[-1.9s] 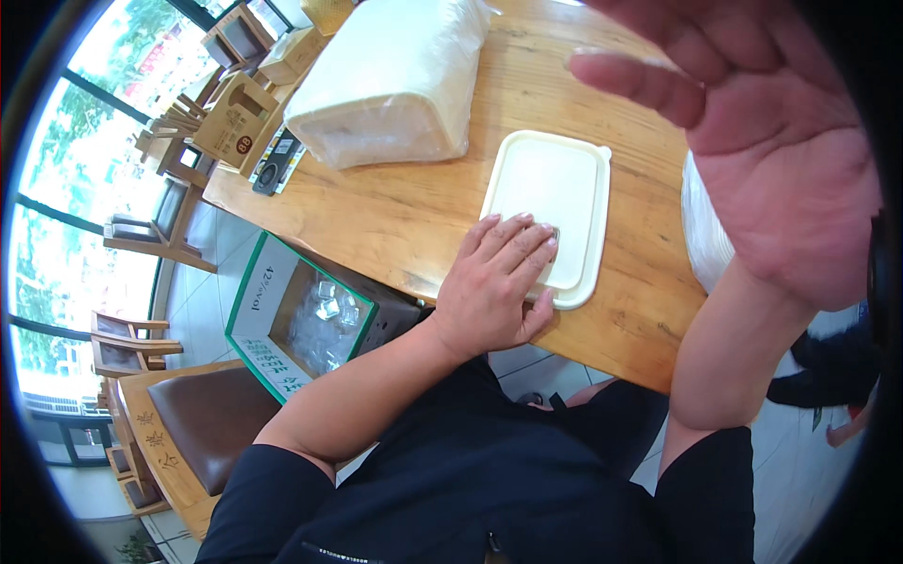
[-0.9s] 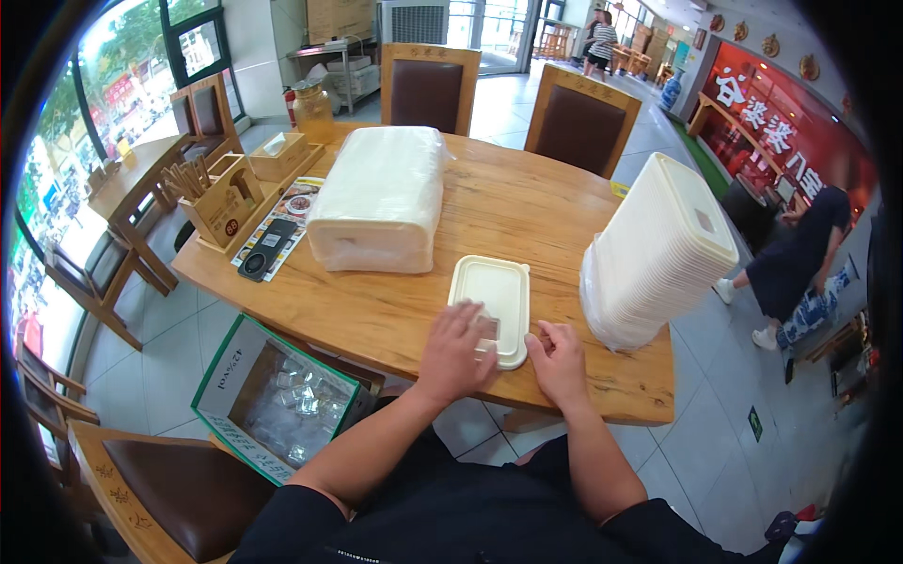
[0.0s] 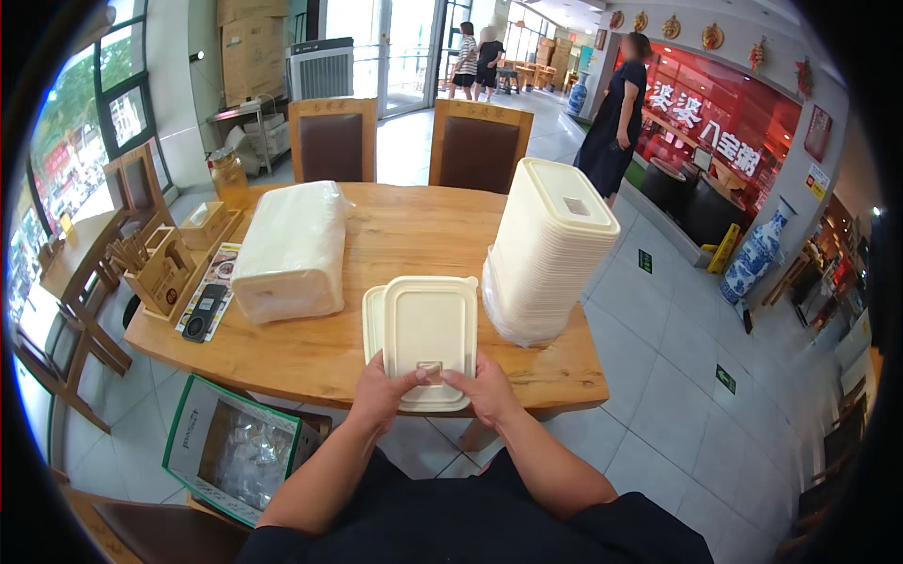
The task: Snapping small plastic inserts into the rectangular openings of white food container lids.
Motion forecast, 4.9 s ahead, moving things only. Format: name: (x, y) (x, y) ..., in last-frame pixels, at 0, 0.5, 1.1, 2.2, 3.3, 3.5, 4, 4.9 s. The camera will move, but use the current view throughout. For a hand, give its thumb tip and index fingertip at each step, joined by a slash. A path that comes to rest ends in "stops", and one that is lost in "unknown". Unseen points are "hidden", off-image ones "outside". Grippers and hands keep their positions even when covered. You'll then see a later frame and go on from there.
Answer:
white container lid: (430, 340) (430, 354) (430, 359) (491, 279) (568, 191) (562, 190) (569, 193) (569, 193)
left hand: (424, 371)/(412, 350) (424, 385)/(419, 374) (427, 389)/(427, 379) (401, 377)/(408, 356) (335, 379)/(329, 362) (237, 399)/(233, 390) (278, 475)/(270, 465) (247, 456)/(247, 455)
right hand: (442, 370)/(441, 352) (434, 384)/(431, 372) (437, 386)/(434, 375) (541, 350)/(528, 336) (573, 231)/(581, 207) (561, 227)/(573, 204) (471, 341)/(473, 332) (465, 348)/(475, 359)

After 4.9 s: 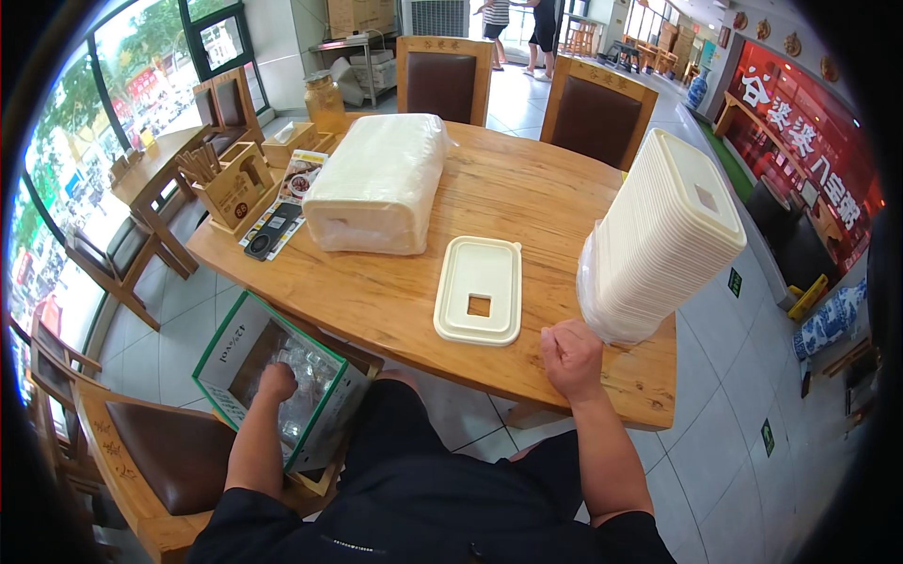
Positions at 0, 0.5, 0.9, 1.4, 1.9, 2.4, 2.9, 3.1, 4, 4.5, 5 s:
white container lid: (480, 289) (480, 289) (480, 289) (480, 289) (480, 289) (480, 289) (480, 289) (480, 289) (480, 289) (481, 274) (486, 270)
small clear plastic insert: hidden (322, 346) (473, 364) (481, 301) (477, 303) (472, 302) hidden hidden (477, 304) (480, 292) (482, 295)
left hand: (287, 380)/(287, 378) (319, 343)/(320, 327) (461, 358)/(466, 353) (467, 335)/(469, 319) (468, 338)/(469, 315) (465, 345)/(469, 310) (457, 343)/(462, 309) (453, 341)/(458, 308) (474, 344)/(467, 298) (488, 336)/(473, 291) (486, 342)/(478, 295)
right hand: (545, 329)/(553, 344) (512, 340)/(513, 340) (482, 364)/(470, 363) (503, 309)/(500, 300) (487, 315)/(485, 307) (475, 326)/(476, 308) (458, 335)/(467, 306) (457, 335)/(465, 309) (492, 312)/(508, 291) (508, 302)/(521, 277) (510, 304)/(521, 289)

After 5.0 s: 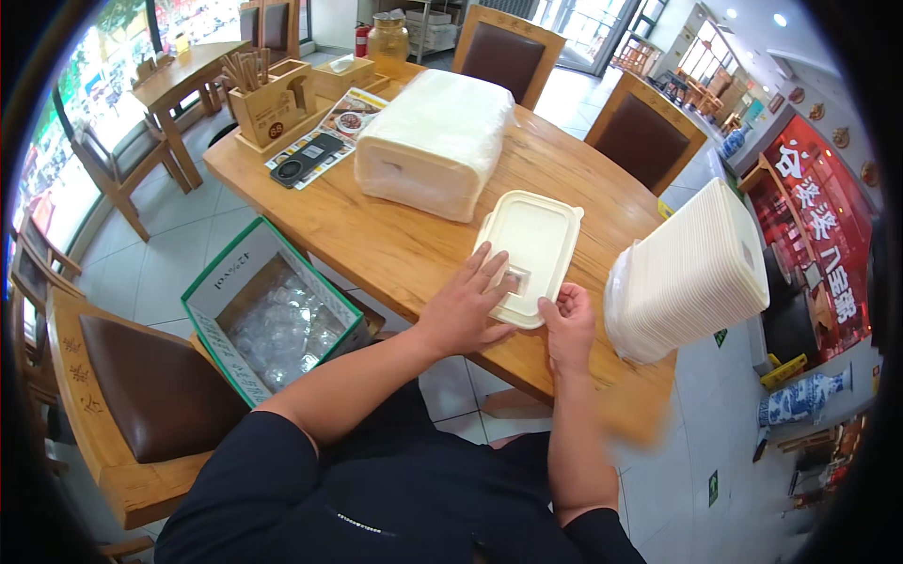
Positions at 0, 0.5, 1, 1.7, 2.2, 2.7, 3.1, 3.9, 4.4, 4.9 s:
white container lid: (528, 257) (528, 282) (511, 279) (756, 224) (744, 239) stops
small clear plastic insert: (516, 281) (513, 324) (506, 320) (669, 280) (748, 255) stops
small clear plastic insert: hidden hidden hidden hidden hidden hidden hidden hidden (341, 283) (490, 351)
left hand: (509, 328)/(515, 280) (503, 326)/(502, 304) (496, 323)/(495, 304) (487, 301)/(487, 275) (486, 314)/(486, 289) (456, 293)/(452, 278) (296, 322)/(286, 298) (299, 333)/(281, 330) (335, 278)/(337, 270) (490, 334)/(490, 339)
right hand: (540, 296)/(552, 284) (534, 329)/(545, 307) (505, 359)/(544, 323) (762, 277)/(772, 258) (745, 289)/(753, 266) (577, 302)/(579, 299) (533, 317)/(544, 293) (533, 316)/(541, 296) (540, 309)/(545, 289) (506, 352)/(508, 342)

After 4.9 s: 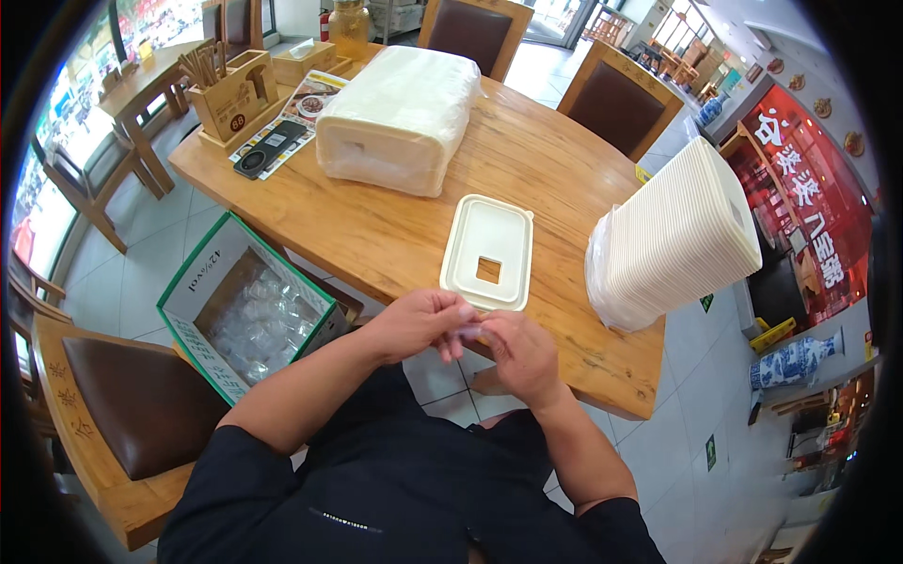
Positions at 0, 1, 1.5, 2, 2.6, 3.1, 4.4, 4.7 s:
white container lid: (488, 251) (488, 251) (488, 251) (488, 251) (488, 251) (488, 251) (490, 307) (491, 306)
small clear plastic insert: (468, 329) (486, 269) (485, 268) (483, 268) (485, 269) (485, 267) (481, 331) (481, 330)
left hand: (467, 311)/(468, 316) (471, 299)/(479, 277) (471, 296)/(475, 277) (469, 298)/(474, 279) (464, 297)/(475, 275) (461, 298)/(473, 276) (458, 356)/(469, 339) (456, 355)/(471, 337)
right hand: (485, 329)/(486, 318) (491, 288)/(490, 274) (484, 301)/(486, 273) (477, 307)/(483, 276) (472, 314)/(478, 282) (470, 308)/(483, 280) (484, 371)/(485, 342) (487, 370)/(486, 341)

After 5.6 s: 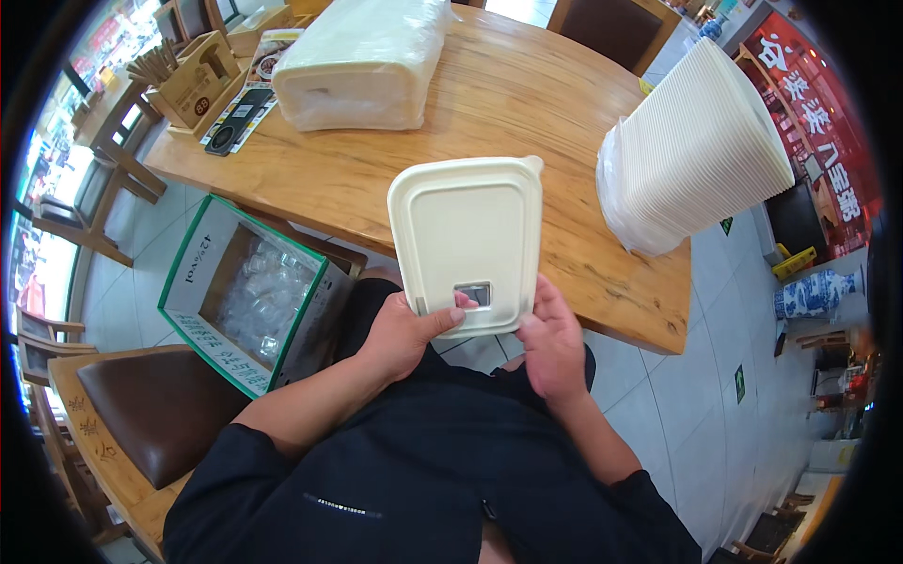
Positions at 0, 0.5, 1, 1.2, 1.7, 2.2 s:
white container lid: (467, 245) (487, 275) (501, 288) (501, 288) (501, 285) (498, 280)
small clear plastic insert: (473, 295) (479, 320) (484, 333) (482, 335) (482, 330) (481, 325)
left hand: (458, 311)/(462, 294) (462, 327)/(469, 308) (468, 343)/(475, 328) (470, 341)/(473, 329) (473, 339)/(469, 327) (473, 331)/(471, 321)
right hand: (518, 319)/(523, 279) (503, 322)/(508, 297) (492, 333)/(489, 313) stops

